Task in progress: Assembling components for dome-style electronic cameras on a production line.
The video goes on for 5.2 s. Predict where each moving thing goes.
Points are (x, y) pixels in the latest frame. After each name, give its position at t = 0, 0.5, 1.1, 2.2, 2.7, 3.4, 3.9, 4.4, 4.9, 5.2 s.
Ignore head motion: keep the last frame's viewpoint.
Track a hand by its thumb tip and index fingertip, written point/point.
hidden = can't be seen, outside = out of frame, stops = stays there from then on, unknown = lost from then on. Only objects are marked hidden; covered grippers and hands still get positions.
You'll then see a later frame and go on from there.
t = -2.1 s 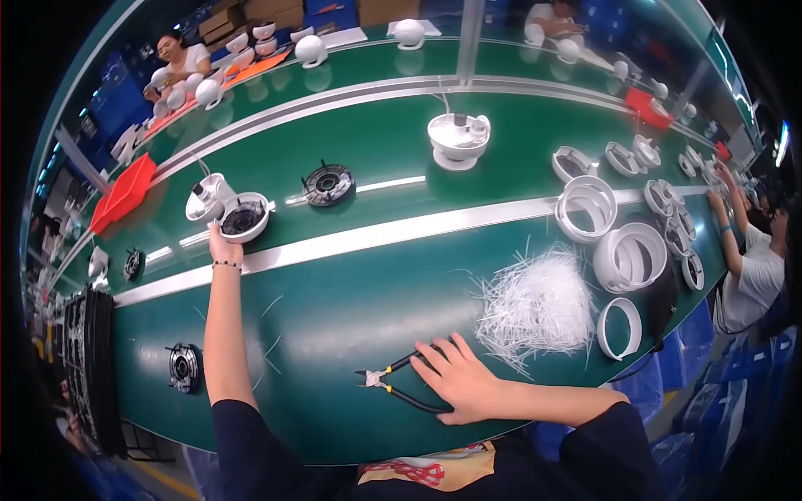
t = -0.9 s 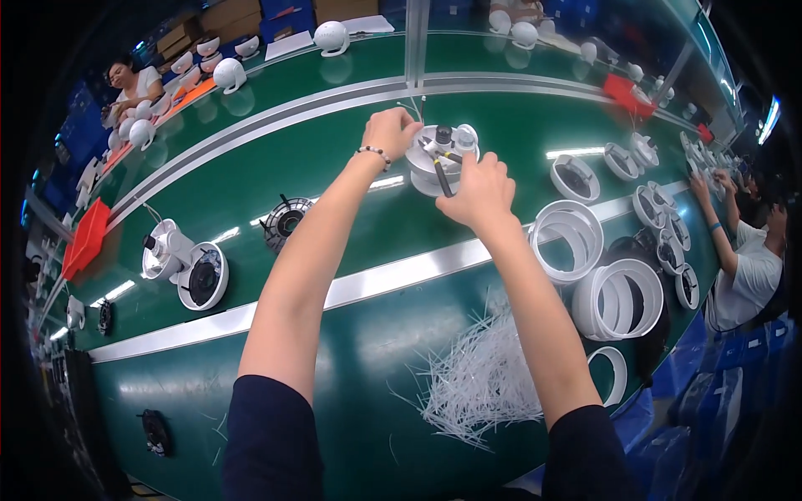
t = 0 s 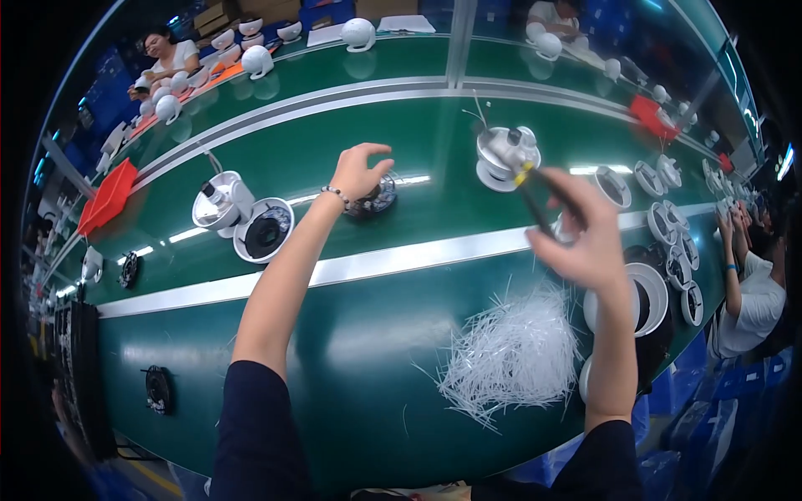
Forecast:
black and yellow cutting pliers: (528, 179) (500, 210) (420, 386) (268, 151) (273, 152) (302, 119) (322, 444) (292, 446) stops
black circular camera module: (370, 195) (387, 189) (215, 349) (165, 365) (165, 365) (165, 365) (165, 365) (166, 359) (195, 317) (199, 318)
white plastic housing ring: (588, 378) (588, 378) (588, 378) (588, 378) (588, 378) (588, 378) (588, 378) (588, 378) (565, 383) (506, 380)
left hand: (391, 164)/(388, 151) (381, 187)/(361, 161) (200, 343)/(204, 316) (236, 169)/(235, 165) (237, 170)/(241, 167) (200, 154)/(205, 156) (232, 332)/(243, 306) (161, 354)/(153, 328) (187, 312)/(194, 295) (192, 319)/(197, 305)
right hand: (538, 235)/(545, 173) (512, 274)/(522, 203) (445, 420)/(414, 373) (286, 161)/(269, 132) (281, 160)/(261, 134) (324, 128)/(299, 101) (334, 475)/(304, 440) (323, 457)/(322, 426) (575, 407)/(583, 412) (505, 401)/(506, 392)

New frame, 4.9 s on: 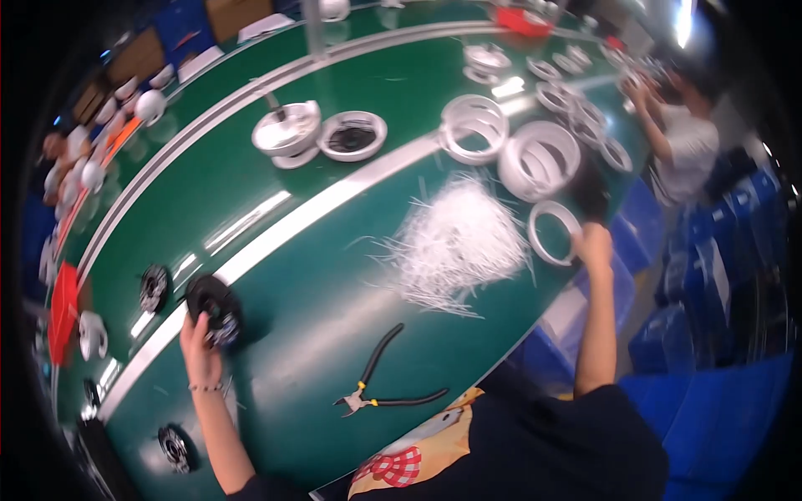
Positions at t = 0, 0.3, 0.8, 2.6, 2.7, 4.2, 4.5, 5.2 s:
black circular camera module: (214, 312) (220, 310) (208, 307) (187, 371) (186, 370) (161, 376) (141, 319) (144, 275)
white plastic housing ring: (555, 233) (522, 207) (310, 296) (195, 363) (194, 361) (162, 371) (142, 318) (144, 276)
left hand: (202, 315)/(201, 297) (209, 321)/(209, 305) (213, 320)/(199, 305) (167, 368)/(181, 340) (167, 369)/(180, 340) (142, 375)/(154, 350) (120, 324)/(126, 305) (132, 278)/(131, 276)
right hand: (576, 234)/(584, 236) (540, 177)/(537, 168) (286, 326)/(256, 307) (213, 404)/(167, 329) (208, 404)/(168, 325) (169, 406)/(158, 331) (222, 300)/(224, 266) (523, 167)/(553, 144)

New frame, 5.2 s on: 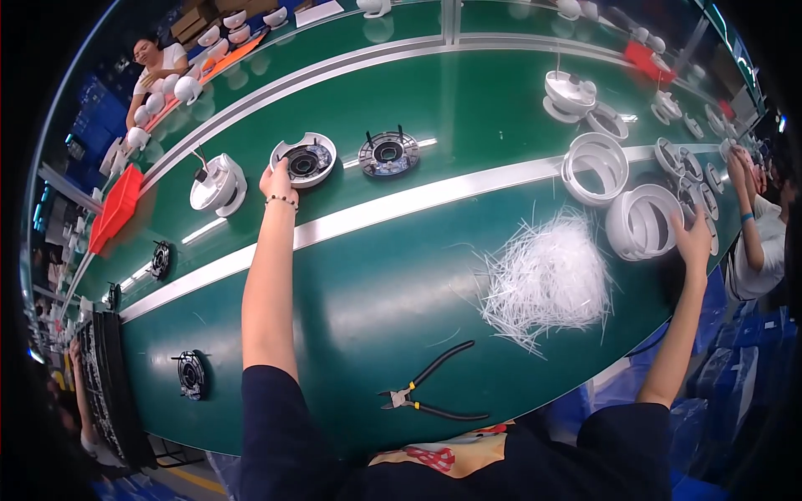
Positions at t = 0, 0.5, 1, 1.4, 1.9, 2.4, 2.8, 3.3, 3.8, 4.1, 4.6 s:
black circular camera module: (388, 154) (388, 154) (333, 198) (261, 252) (236, 259) (199, 264) (185, 288) (170, 314) (173, 317) (159, 320) (136, 325)
white plastic housing ring: (649, 220) (671, 187) (395, 297) (373, 326) (336, 298) (306, 284) (268, 238) (239, 270) (234, 281) (224, 282) (198, 284)
left hand: (283, 158)/(279, 157) (384, 122)/(373, 99) (320, 190)/(316, 174) (263, 246)/(256, 227) (246, 257)/(238, 239) (212, 261)/(196, 243) (196, 290)/(208, 243) (185, 273)/(212, 256) (177, 276)/(212, 257) (166, 282)/(201, 260) (143, 314)/(168, 269)
right hand: (677, 212)/(694, 205) (700, 179)/(702, 179) (425, 278)/(413, 256) (388, 364)/(329, 294) (366, 336)/(299, 284) (308, 324)/(260, 263) (222, 277)/(266, 207) (210, 326)/(210, 233) (209, 331)/(208, 248) (198, 328)/(181, 258) (166, 328)/(173, 260)

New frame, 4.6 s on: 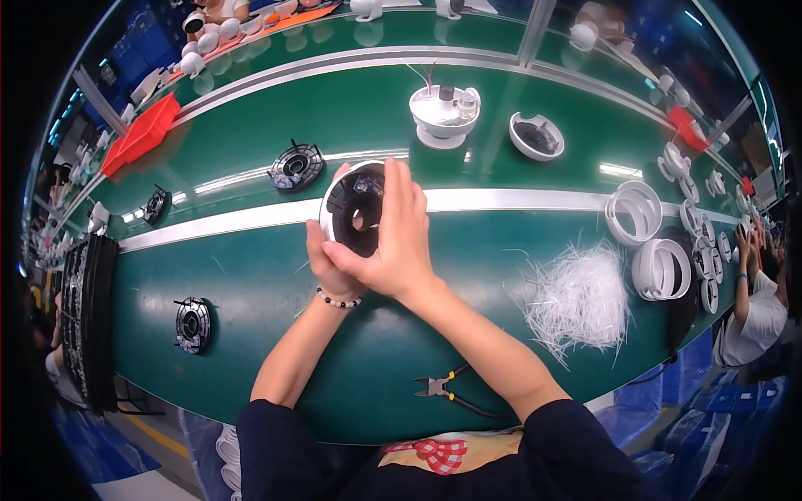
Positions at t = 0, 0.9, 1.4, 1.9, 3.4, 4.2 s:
black circular camera module: (361, 215) (341, 222) (320, 213) (366, 245) (354, 271) (363, 266)
white plastic housing ring: (357, 210) (337, 218) (320, 209) (367, 249) (353, 271) (366, 261)
left hand: (295, 219)/(352, 174) (285, 193)/(342, 170) (267, 203)/(331, 176) (338, 239)/(357, 202) (321, 234)/(323, 249) (441, 175)/(429, 168)
right hand: (331, 247)/(398, 162) (330, 271)/(364, 160) (309, 263)/(359, 154) (386, 189)/(393, 180) (446, 418)/(436, 354) (439, 374)/(438, 362)

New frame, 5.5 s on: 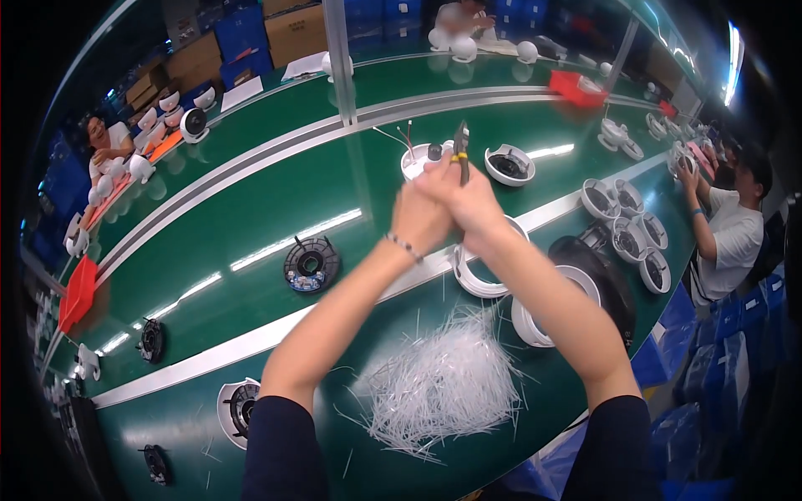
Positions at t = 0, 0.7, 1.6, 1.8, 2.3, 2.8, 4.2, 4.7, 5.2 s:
black and yellow cutting pliers: (461, 158) (455, 167) (504, 152) (537, 143) (437, 456) (352, 496) (331, 484) stops
white plastic housing ring: (243, 412) (243, 412) (243, 412) (243, 412) (243, 412) (243, 412) (250, 402) (236, 422) (243, 432)
black circular camera module: (311, 264) (311, 264) (311, 264) (311, 264) (373, 229) (173, 431) (167, 447) stops
left hand: (451, 173)/(451, 159) (431, 140)/(425, 140) (430, 120)/(429, 124) (426, 247)/(423, 251) (362, 226)/(360, 211) (157, 441)/(157, 437) (233, 385)/(233, 373) (256, 444)/(205, 422) (274, 458)/(219, 424)
right hand: (420, 176)/(434, 168) (462, 187)/(467, 175) (503, 166)/(511, 154) (536, 174)/(532, 145) (447, 468)/(424, 420) outside/(327, 482) (271, 430)/(272, 363) (274, 393)/(263, 357) (253, 398)/(256, 381)

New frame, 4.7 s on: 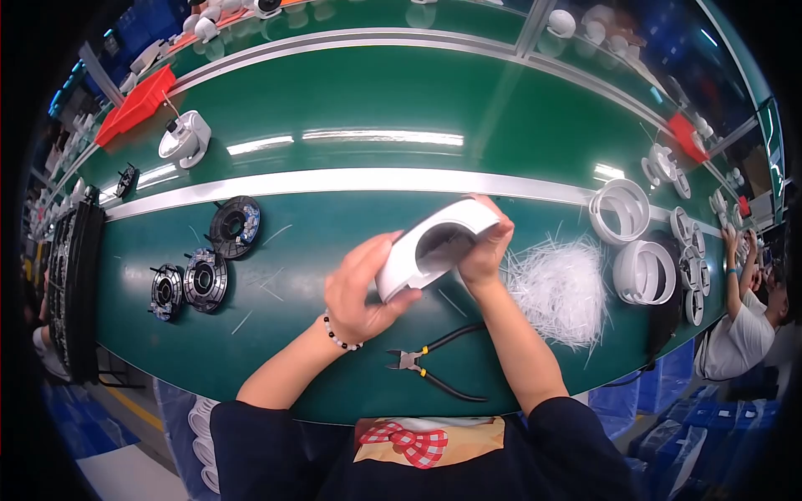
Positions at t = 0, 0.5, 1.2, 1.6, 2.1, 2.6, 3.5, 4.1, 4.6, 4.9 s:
black and yellow cutting pliers: (426, 362) (426, 362) (426, 362) (426, 362) (426, 362) (426, 362) (426, 362) (457, 356) (519, 356) (461, 328)
black circular camera module: (441, 247) (443, 238) (450, 251) (423, 250) (422, 241) (402, 252) (391, 108) (427, 110) stops
white plastic housing ring: (436, 247) (448, 260) (442, 259) (425, 251) (416, 243) (398, 253) (391, 108) (427, 110) stops
white camera base with wires: (186, 138) (186, 138) (186, 138) (186, 138) (186, 138) (186, 138) (186, 138) (287, 111) (374, 316) (392, 343)
left hand: (423, 284)/(387, 236) (437, 306)/(410, 243) (448, 314)/(421, 222) (380, 202)/(438, 209) (360, 195)/(417, 194) (349, 236)/(401, 225) (357, 100)/(365, 103) (291, 121)/(290, 117) (358, 353)/(340, 299) (352, 349)/(335, 308)
right hand: (508, 228)/(454, 199) (518, 219)/(469, 213) (497, 194)/(468, 218) (447, 202)/(457, 174) (389, 302)/(405, 178) (372, 318)/(403, 187) (436, 395)/(428, 328) (471, 376)/(462, 348) (523, 397)/(507, 347) (513, 349)/(486, 308)

